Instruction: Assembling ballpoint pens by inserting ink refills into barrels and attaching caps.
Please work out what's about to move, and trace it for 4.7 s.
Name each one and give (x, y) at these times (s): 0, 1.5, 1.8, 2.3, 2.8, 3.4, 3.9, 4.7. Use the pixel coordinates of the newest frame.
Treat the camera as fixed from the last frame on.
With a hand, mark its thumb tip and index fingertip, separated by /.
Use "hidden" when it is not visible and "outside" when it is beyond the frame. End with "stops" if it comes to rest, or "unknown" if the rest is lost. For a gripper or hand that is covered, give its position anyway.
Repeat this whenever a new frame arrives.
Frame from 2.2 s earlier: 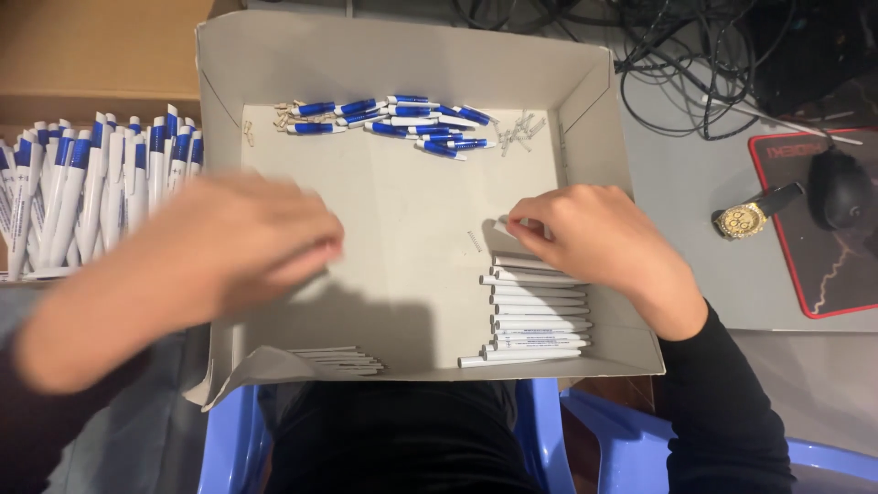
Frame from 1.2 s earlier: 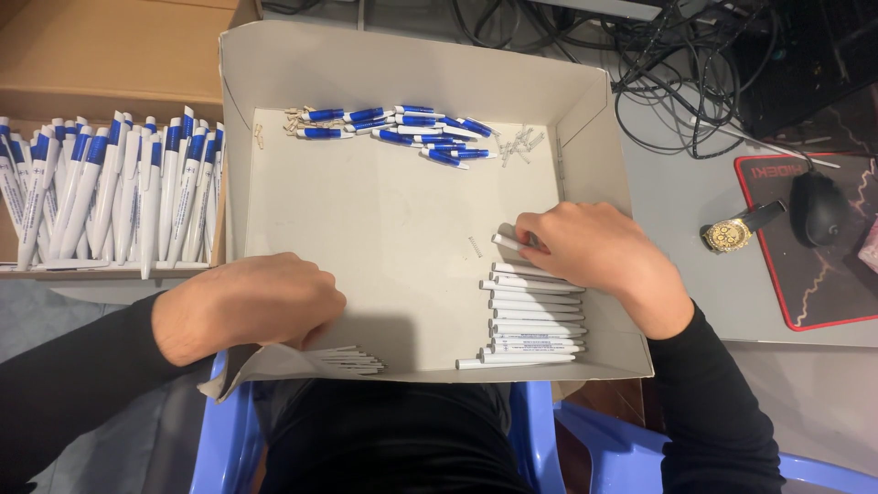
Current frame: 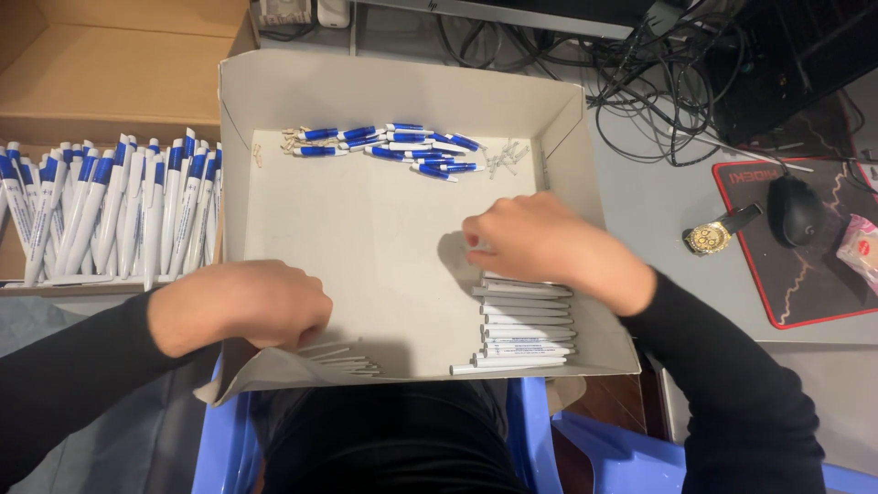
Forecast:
thin white ink refill: hidden (409, 202) (408, 200) (400, 226) (404, 236) (382, 247) (378, 240) (383, 245)
small metal spring: hidden (458, 191) (455, 190) (436, 221) (429, 232) (423, 245) (417, 232) (423, 236)
left hand: (285, 345)/(285, 343) (369, 208)/(373, 228) (366, 206)/(375, 227) (380, 229)/(386, 239) (383, 242)/(405, 241) (356, 258)/(368, 257) (357, 247)/(364, 261) (367, 250)/(371, 260)
right hand: (476, 256)/(481, 249) (466, 192)/(460, 186) (466, 190)/(461, 184) (444, 223)/(433, 220) (440, 230)/(440, 244) (491, 219)/(480, 189) (527, 236)/(534, 235) (516, 249)/(522, 263)

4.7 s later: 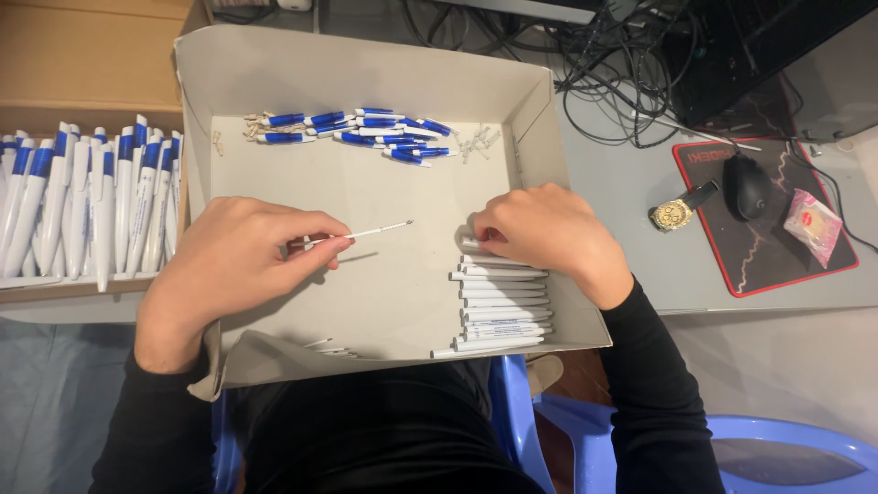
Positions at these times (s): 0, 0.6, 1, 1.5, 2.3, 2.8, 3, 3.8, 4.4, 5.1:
white pen barrel: (491, 247) (492, 220) (462, 245) (460, 251) (453, 258) (446, 268) (444, 269) (445, 272) (451, 269) (459, 265)
thin white ink refill: (358, 235) (362, 238) (363, 239) (382, 251) (410, 252) hidden hidden hidden hidden hidden
left hand: (341, 240)/(347, 250) (346, 244)/(353, 252) (343, 241)/(347, 263) (356, 251)/(362, 259) (400, 257)/(349, 254) (236, 99)/(244, 117) (200, 108)/(213, 130) (201, 127)/(219, 153) (258, 125)/(235, 140) (453, 247)/(457, 241)
right hand: (493, 234)/(499, 248) (488, 223)/(486, 217) (455, 246)/(451, 241) (450, 257)/(444, 249) (450, 268)/(449, 259) (451, 274)/(442, 265) (449, 279)/(433, 271) (451, 278)/(436, 272) (452, 279)/(441, 273) (459, 280)/(445, 261)

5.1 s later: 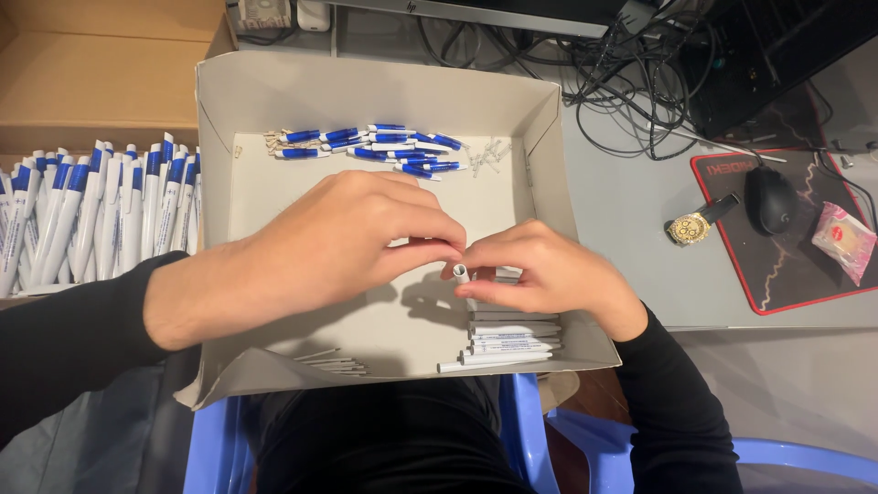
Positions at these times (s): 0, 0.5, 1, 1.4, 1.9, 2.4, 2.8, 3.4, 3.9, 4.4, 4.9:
white pen barrel: (462, 277) (471, 292) (464, 274) (460, 271) (469, 259) (480, 243) (477, 253) (473, 265) (471, 263) (453, 266) (425, 276)
small beige click plunger: (460, 261) (459, 263) (458, 264) (448, 262) (434, 253) (434, 238) (425, 253) hidden hidden hidden hidden
blue pen cap with white clip: (299, 154) (299, 154) (299, 154) (301, 154) (302, 155) (366, 205) (391, 252) (404, 269) (408, 265) (376, 264) (344, 284)
left hand: (454, 260)/(458, 255) (453, 268)/(464, 270) (459, 282)/(456, 265) (320, 137)/(323, 139) (280, 146)/(277, 157) (349, 217)/(355, 200) (375, 260)/(382, 256) (397, 277)/(398, 272) (414, 276)/(408, 266) (387, 274)/(386, 276) (352, 283)/(345, 296)
right hand: (462, 293)/(449, 274) (461, 297)/(452, 278) (462, 288)/(459, 275) (458, 285)/(440, 271) (459, 266)/(436, 259) (466, 242)/(439, 238) (460, 254)/(440, 250) (454, 267)/(440, 265) (452, 270)/(438, 261) (463, 281)/(449, 258) (487, 277)/(471, 276)

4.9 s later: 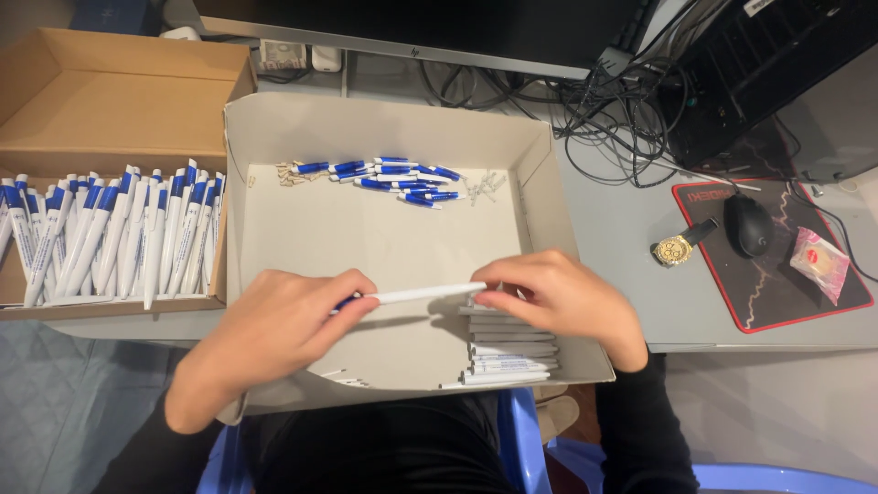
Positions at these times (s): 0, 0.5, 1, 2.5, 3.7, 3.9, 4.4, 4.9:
left hand: (361, 298)/(353, 311) (376, 295)/(375, 298) (381, 307)/(389, 290) (384, 304)/(387, 293) (384, 320)/(382, 304) (380, 308)/(374, 310) (377, 299)/(368, 316) (382, 309)/(378, 313)
right hand: (485, 293)/(471, 293) (486, 287)/(470, 280) (483, 279)/(469, 289) (484, 280)/(480, 299) (480, 289)/(482, 312) (482, 290)/(476, 305) (482, 298)/(465, 289) (481, 291)/(473, 306)

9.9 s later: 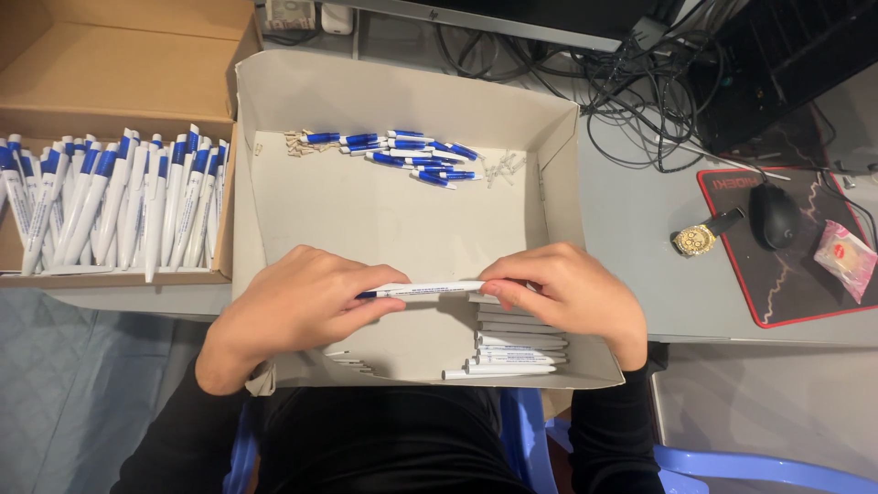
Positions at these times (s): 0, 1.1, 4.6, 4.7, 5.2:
left hand: (399, 306)/(387, 306) (399, 310)/(392, 305) (257, 110)/(247, 121) (273, 125)/(264, 141) (267, 176)/(279, 191)

